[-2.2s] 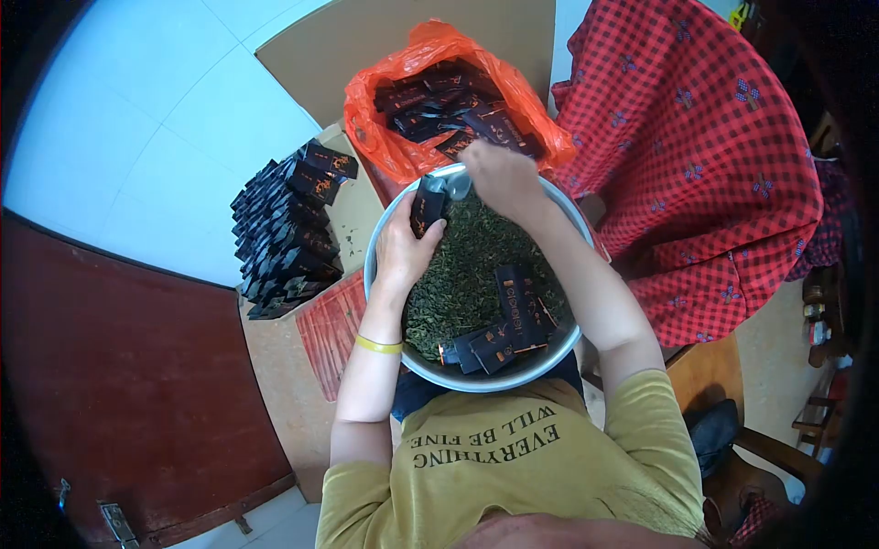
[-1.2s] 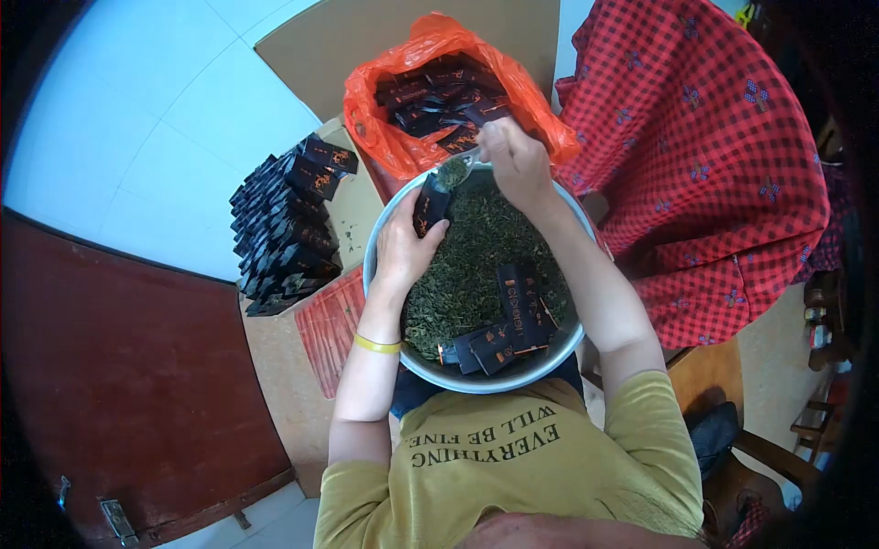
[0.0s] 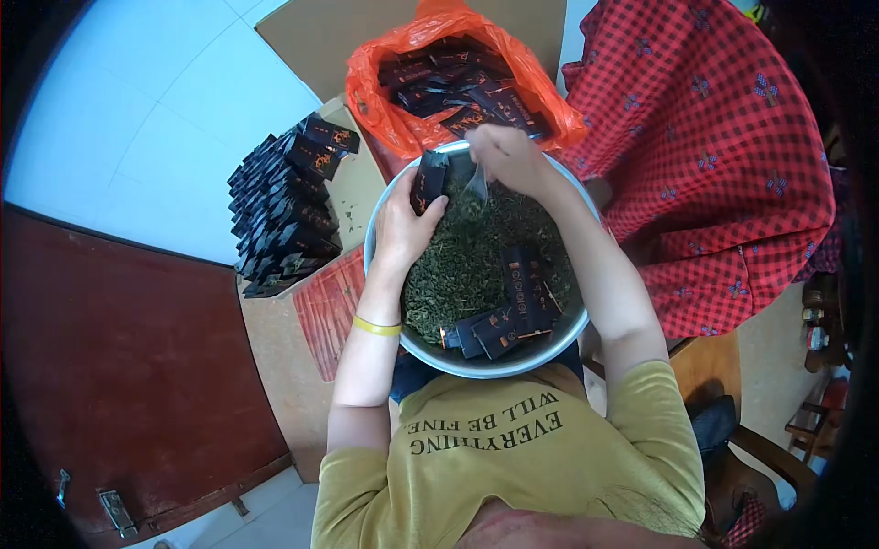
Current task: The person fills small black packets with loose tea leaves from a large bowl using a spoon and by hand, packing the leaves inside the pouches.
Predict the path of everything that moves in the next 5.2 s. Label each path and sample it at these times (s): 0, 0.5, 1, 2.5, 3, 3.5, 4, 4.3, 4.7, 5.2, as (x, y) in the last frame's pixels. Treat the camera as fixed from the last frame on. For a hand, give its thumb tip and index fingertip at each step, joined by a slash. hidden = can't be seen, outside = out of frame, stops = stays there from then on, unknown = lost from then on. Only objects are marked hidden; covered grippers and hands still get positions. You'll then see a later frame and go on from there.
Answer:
clear plastic spoon: (477, 185) (466, 169) (453, 150) (459, 223) stops
small black tea packet: (430, 183) (432, 189) (433, 183) (462, 199) (464, 195) (471, 195) (362, 147) (321, 173) (314, 161) (315, 175)
left hand: (443, 202)/(418, 168) (446, 205)/(421, 169) (445, 202)/(416, 165) (451, 203)/(446, 188) (452, 204)/(448, 195) (456, 206)/(457, 198) (457, 216)/(455, 213) (463, 229)/(463, 222) (472, 236)/(475, 230) (477, 270)/(482, 252)
right hand: (470, 142)/(478, 156) (456, 152)/(459, 146) (464, 147)/(467, 145) (470, 195)/(459, 164) (471, 203)/(472, 182) (474, 217)/(475, 199) (373, 138)/(367, 128) (318, 163)/(314, 158) (323, 168)/(310, 143) (479, 212)/(467, 200)

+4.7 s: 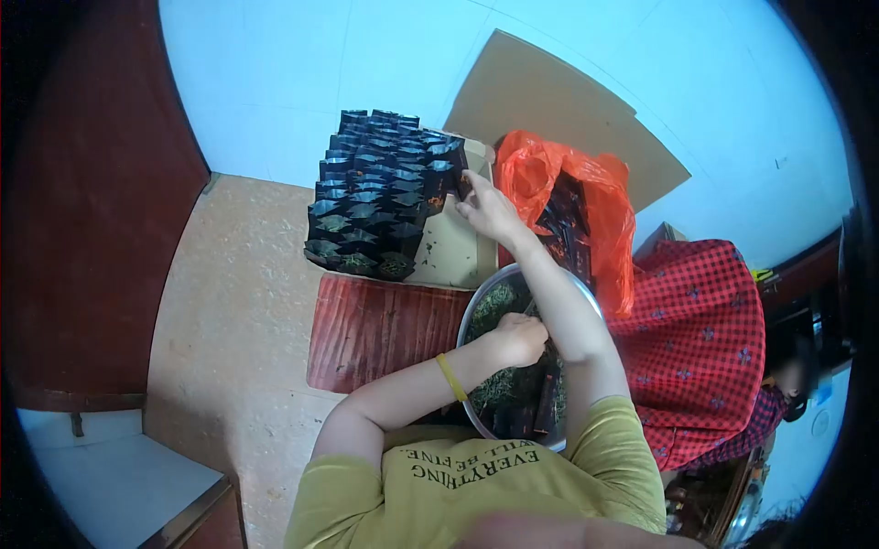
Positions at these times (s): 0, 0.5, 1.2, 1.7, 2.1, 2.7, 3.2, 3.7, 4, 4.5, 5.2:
clear plastic spoon: (532, 328) (532, 328) (550, 313) (551, 313) (549, 311) hidden hidden hidden hidden hidden hidden
small black tea packet: hidden hidden hidden hidden (532, 374) (550, 317) (538, 290) (521, 297) (519, 293) (516, 293) (539, 286)
left hand: (540, 344)/(538, 339) (520, 368)/(527, 356) (546, 339)/(542, 327) (545, 320)/(542, 312) (546, 315)/(545, 311) (545, 281)/(551, 289) (554, 295)/(560, 287) (535, 269)/(538, 272) (500, 248)/(513, 250) (490, 245)/(511, 249) (539, 262)/(527, 250)
right hand: (464, 202)/(468, 171) (550, 330)/(546, 315) (556, 383)/(559, 350) (526, 414)/(527, 396) (545, 382)/(540, 370) (553, 320)/(545, 313) (553, 304)/(552, 293) (553, 321)/(562, 285) (539, 336)/(551, 287) (533, 332)/(543, 284) (565, 304)/(560, 294)

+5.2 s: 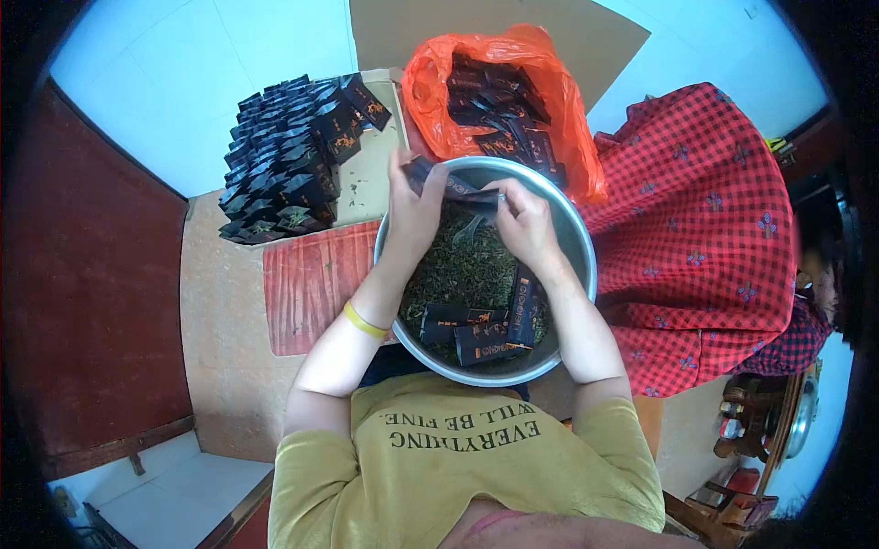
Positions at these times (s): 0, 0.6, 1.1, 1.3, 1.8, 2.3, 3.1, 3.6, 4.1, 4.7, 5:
clear plastic spoon: hidden hidden hidden hidden hidden hidden (482, 236) (493, 219) (507, 201) (501, 201) (498, 201)
small black tea packet: (450, 187) (483, 224) (480, 225) (483, 223) (482, 222) (470, 207) (465, 202) (462, 202) (471, 210) stops
left hand: (431, 160)/(425, 153) (496, 246)/(495, 205) (476, 233)/(491, 198) (480, 236)/(494, 191) (495, 240)/(486, 191) (493, 222)/(470, 178) (490, 217)/(465, 177) (485, 216)/(463, 178) (490, 229)/(471, 185) stops
right hand: (495, 198)/(486, 188) (497, 212)/(490, 198) (482, 228)/(463, 196) (488, 218)/(472, 197) (478, 214)/(480, 213) (470, 226)/(481, 205) (483, 217)/(485, 212) (472, 222)/(471, 223) (535, 168)/(526, 182) (499, 210)/(503, 214) (475, 227)/(480, 230)

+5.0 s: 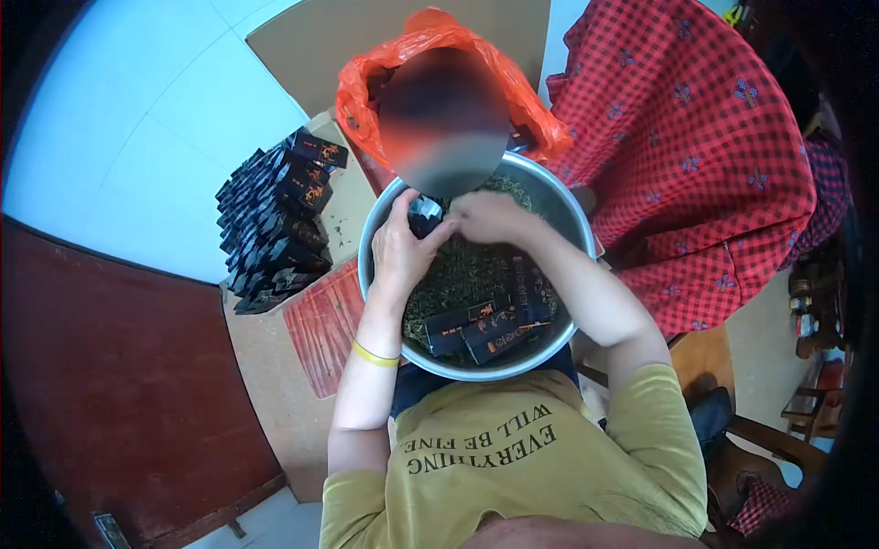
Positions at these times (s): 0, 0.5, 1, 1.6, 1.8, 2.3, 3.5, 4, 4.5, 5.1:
clear plastic spoon: (447, 195) (439, 199) (413, 204) (400, 216) (428, 208) (433, 209) (430, 200) (433, 213) (396, 237) (399, 240)
small black tea packet: (424, 215) (430, 220) (417, 221) (401, 246) (400, 241) (402, 241) (403, 245) stops
left hand: (454, 226)/(417, 192) (455, 230)/(421, 189) (442, 231)/(403, 186) (432, 258)/(409, 232) (428, 259)/(405, 235) (430, 259)/(408, 245) (431, 261)/(410, 242) stops
right hand: (450, 224)/(459, 224) (454, 168)/(453, 172) (426, 212)/(427, 206) (415, 199)/(413, 193) (428, 183)/(432, 181) (432, 181)/(435, 187) (436, 179)/(440, 180) (435, 183)/(440, 189) (418, 239)/(414, 235) (419, 237)/(415, 236)

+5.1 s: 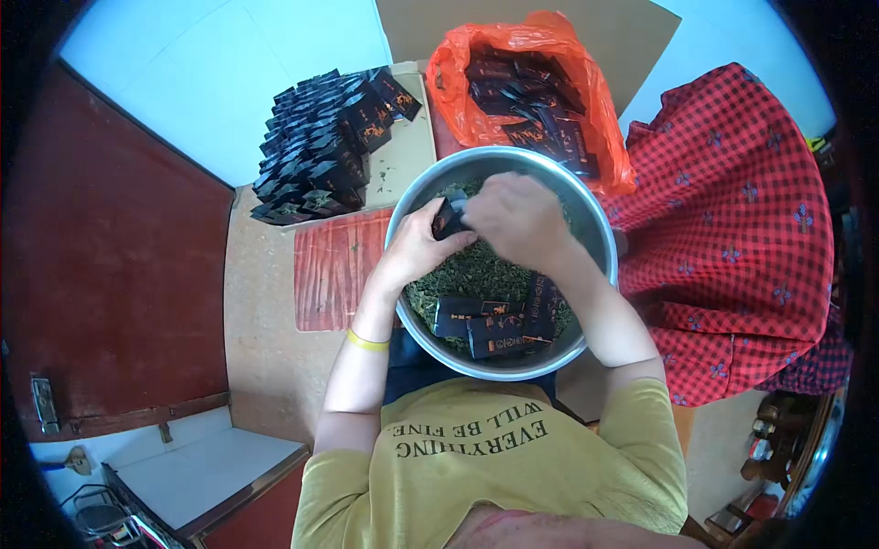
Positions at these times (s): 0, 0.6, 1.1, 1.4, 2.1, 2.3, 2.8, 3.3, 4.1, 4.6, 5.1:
clear plastic spoon: (459, 206) (491, 251) stops
small black tea packet: (448, 218) (447, 210) (441, 213) (445, 209) (447, 220) (451, 210) (482, 198) (485, 210) (487, 208) (472, 217) (460, 228)
left hand: (470, 240)/(460, 208) (464, 221)/(456, 205) (447, 203)/(451, 188) (453, 212)/(456, 200) (439, 210)/(444, 206) (440, 207)/(444, 202) (453, 216)/(451, 196) (459, 223)/(457, 202) (463, 231)/(460, 204) (461, 231)/(457, 203) (452, 223)/(451, 216)
right hand: (479, 211)/(478, 208) (488, 217)/(492, 203) (456, 229)/(460, 206) (460, 214)/(465, 206) (464, 210)/(470, 202) (472, 203)/(477, 191) (474, 225)/(470, 191) (484, 230)/(477, 202) (487, 226)/(480, 195) (473, 239)/(470, 212) (464, 221)/(467, 205)

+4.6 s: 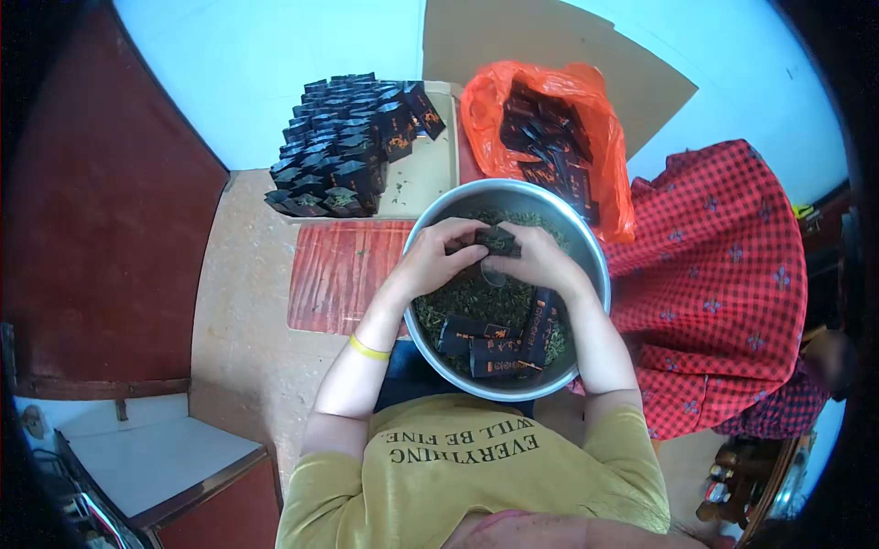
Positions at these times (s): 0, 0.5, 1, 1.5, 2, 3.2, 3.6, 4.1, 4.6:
small black tea packet: (493, 243) (481, 251) (480, 250) (422, 136) (397, 141) stops
small black tea packet: (540, 325) (540, 325) (540, 325) (540, 325) (540, 325) (527, 330) (517, 208) (502, 214) (494, 208)
left hand: (480, 254)/(480, 228) (473, 245)/(472, 238) (472, 236)/(470, 235) (482, 244)/(483, 241) (479, 246)/(481, 243) (529, 294)/(529, 260) (510, 240)/(501, 181) (500, 238)/(489, 191) (501, 229)/(484, 186)
right hand: (490, 263)/(490, 238) (486, 245)/(491, 230) (495, 247)/(504, 241) (441, 124)/(446, 124) (423, 134)/(426, 125) (547, 307)/(544, 279) (534, 186)/(530, 180) (530, 197)/(522, 191) (476, 255)/(490, 252)

